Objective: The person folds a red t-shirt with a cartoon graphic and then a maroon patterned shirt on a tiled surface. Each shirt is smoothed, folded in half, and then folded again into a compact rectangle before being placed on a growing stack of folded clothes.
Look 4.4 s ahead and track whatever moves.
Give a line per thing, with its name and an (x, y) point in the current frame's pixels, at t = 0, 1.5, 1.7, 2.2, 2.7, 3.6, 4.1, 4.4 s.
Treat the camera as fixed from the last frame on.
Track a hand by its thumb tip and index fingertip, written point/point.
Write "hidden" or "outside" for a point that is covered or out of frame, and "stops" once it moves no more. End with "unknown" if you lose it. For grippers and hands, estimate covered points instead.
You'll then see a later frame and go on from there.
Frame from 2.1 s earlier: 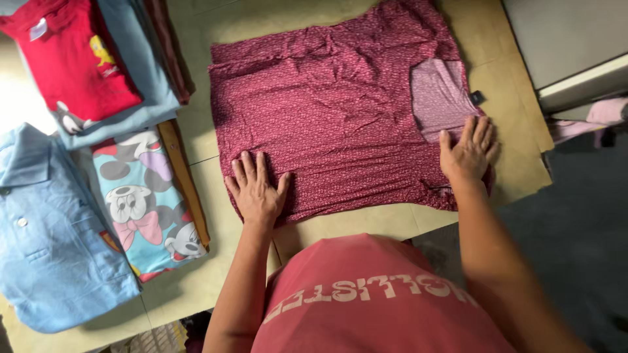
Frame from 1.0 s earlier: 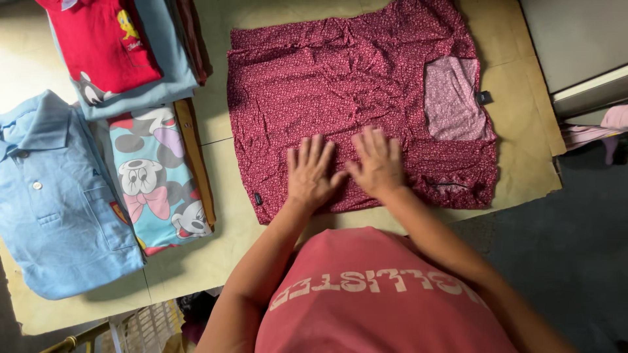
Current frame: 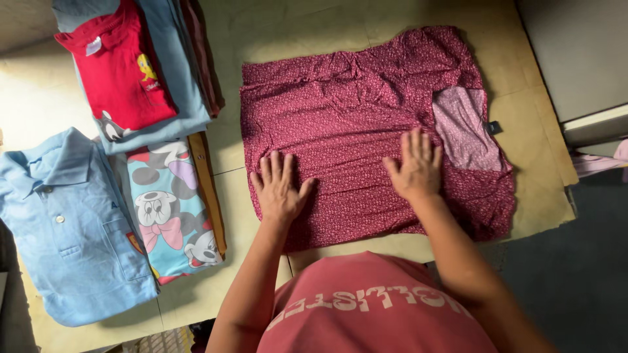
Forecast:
maroon patterned shirt: (371, 142) (358, 175) (358, 176) (362, 169) (362, 168) (350, 182) (352, 186) (357, 190)
left hand: (312, 179)/(287, 152) (288, 151)/(254, 132) (314, 131)/(290, 105) (284, 108)/(253, 88) (306, 102)/(288, 76) (361, 148)/(357, 145) (367, 177)/(382, 148) (353, 154)/(362, 143)
right hand: (385, 155)/(407, 129) (436, 110)/(460, 97) (382, 114)/(399, 91) (466, 82)/(497, 70) (440, 84)/(470, 68) (398, 158)/(411, 155) (379, 168)/(385, 150) (393, 166)/(387, 158)

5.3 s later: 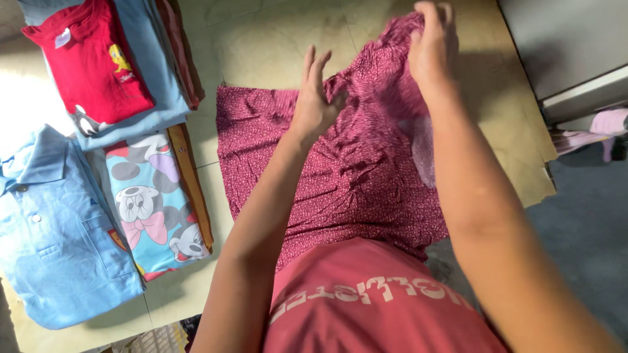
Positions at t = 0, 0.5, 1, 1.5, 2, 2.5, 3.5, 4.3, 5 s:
maroon patterned shirt: (343, 162) (354, 165) (349, 168) (351, 166) (342, 132) (353, 5) (352, 111) stops
left hand: (342, 97)/(328, 54) (283, 112)/(278, 103) (264, 116)/(237, 102) (256, 130)/(245, 132) (192, 58)/(187, 62) (148, 35)/(120, 16) (232, 181)/(230, 158) (255, 168)/(257, 159) (252, 172)/(252, 161)
right hand: (415, 30)/(420, 6) (368, 111)/(364, 106) (432, 90)/(456, 67) (450, 94)/(468, 88) (480, 5)/outside unknown

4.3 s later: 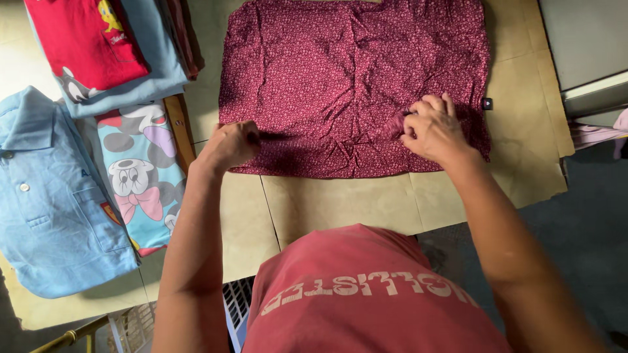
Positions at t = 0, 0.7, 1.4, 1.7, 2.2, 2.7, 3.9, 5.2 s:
left hand: (255, 146)/(257, 136) (251, 150)/(252, 138) (242, 119)/(240, 111) (284, 130)/(287, 126) (350, 153)/(351, 139) (301, 131)/(280, 111) (251, 132)/(254, 127) (227, 96)/(229, 104)
right hand: (403, 139)/(411, 134) (401, 147)/(414, 142) (408, 115)/(412, 110) (372, 138)/(367, 139) (360, 147)/(356, 126) (350, 153)/(365, 118) stops

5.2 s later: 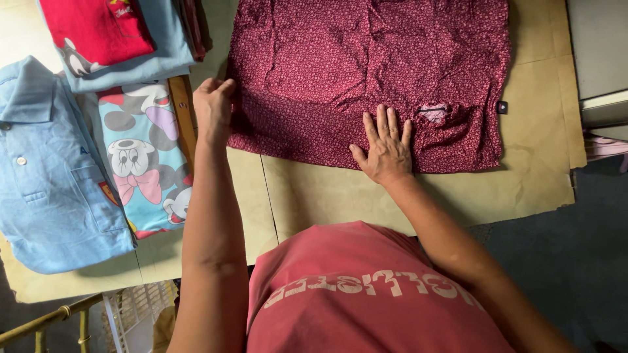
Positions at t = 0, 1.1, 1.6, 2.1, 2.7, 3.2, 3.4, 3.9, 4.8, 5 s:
left hand: (233, 80)/(234, 88) (246, 86)/(237, 94) (254, 87)/(245, 86) (306, 115)/(284, 84) (298, 110)/(269, 79) (258, 98)/(220, 75) (255, 101)/(218, 77) (332, 131)/(313, 99) (340, 136)/(326, 102) (301, 119)/(280, 89)
right hand: (353, 146)/(368, 111) (344, 144)/(346, 111) (309, 153)/(299, 126) (325, 158)/(321, 134) (404, 142)/(440, 113) (406, 141)/(451, 110) (408, 139)/(451, 111) (355, 135)/(374, 105) (370, 142)/(396, 114) (399, 140)/(430, 114)

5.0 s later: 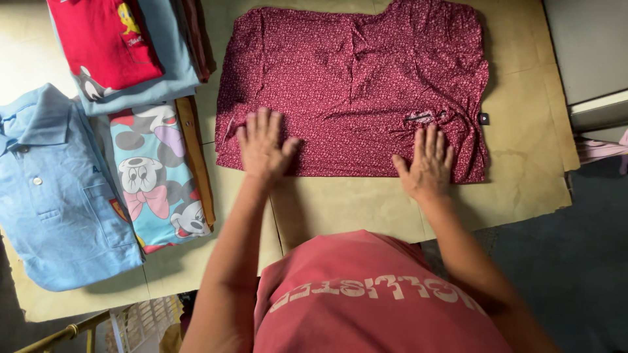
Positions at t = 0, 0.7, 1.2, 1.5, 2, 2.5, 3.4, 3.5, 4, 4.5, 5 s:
maroon patterned shirt: (353, 94) (352, 110) (364, 134) (364, 141) (356, 144) (356, 139) (361, 159) stops
left hand: (297, 138)/(276, 111) (253, 154)/(238, 139) (304, 157)/(285, 126) (312, 125)/(297, 95) (268, 98)/(247, 74) (250, 62)/(247, 57) (236, 153)/(237, 147) (235, 158)/(238, 150) (329, 149)/(322, 121) (273, 126)/(245, 103) (328, 137)/(309, 106)
right hand: (394, 154)/(422, 127) (416, 188)/(429, 152) (407, 154)/(412, 129) (377, 126)/(391, 96) (463, 89)/(495, 70) (435, 49)/(448, 26) (454, 168)/(460, 159) (443, 181)/(450, 168) (362, 145)/(365, 120) (448, 125)/(471, 99) (374, 135)/(394, 107)

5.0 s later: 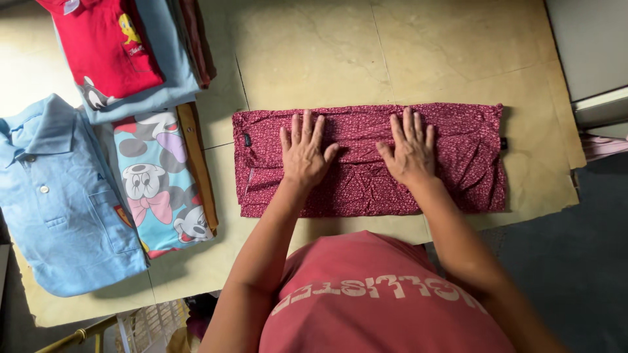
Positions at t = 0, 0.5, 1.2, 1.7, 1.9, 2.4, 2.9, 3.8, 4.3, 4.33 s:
left hand: (333, 142)/(314, 111) (276, 129)/(256, 105) (256, 150)/(241, 139) (254, 144)/(243, 129) (246, 133)/(239, 121) (242, 125)/(233, 101) (249, 133)/(238, 107) (252, 157)/(250, 133) (251, 152)/(240, 138) (253, 147)/(242, 134)
right hand: (381, 139)/(400, 110) (451, 127)/(466, 105) (482, 131)/(489, 137) (485, 124)/(486, 121) (495, 108)/(494, 105) (491, 101)/(484, 97) (487, 117)/(500, 109) (479, 161)/(486, 140) (473, 150)/(481, 135) (469, 143)/(476, 127)

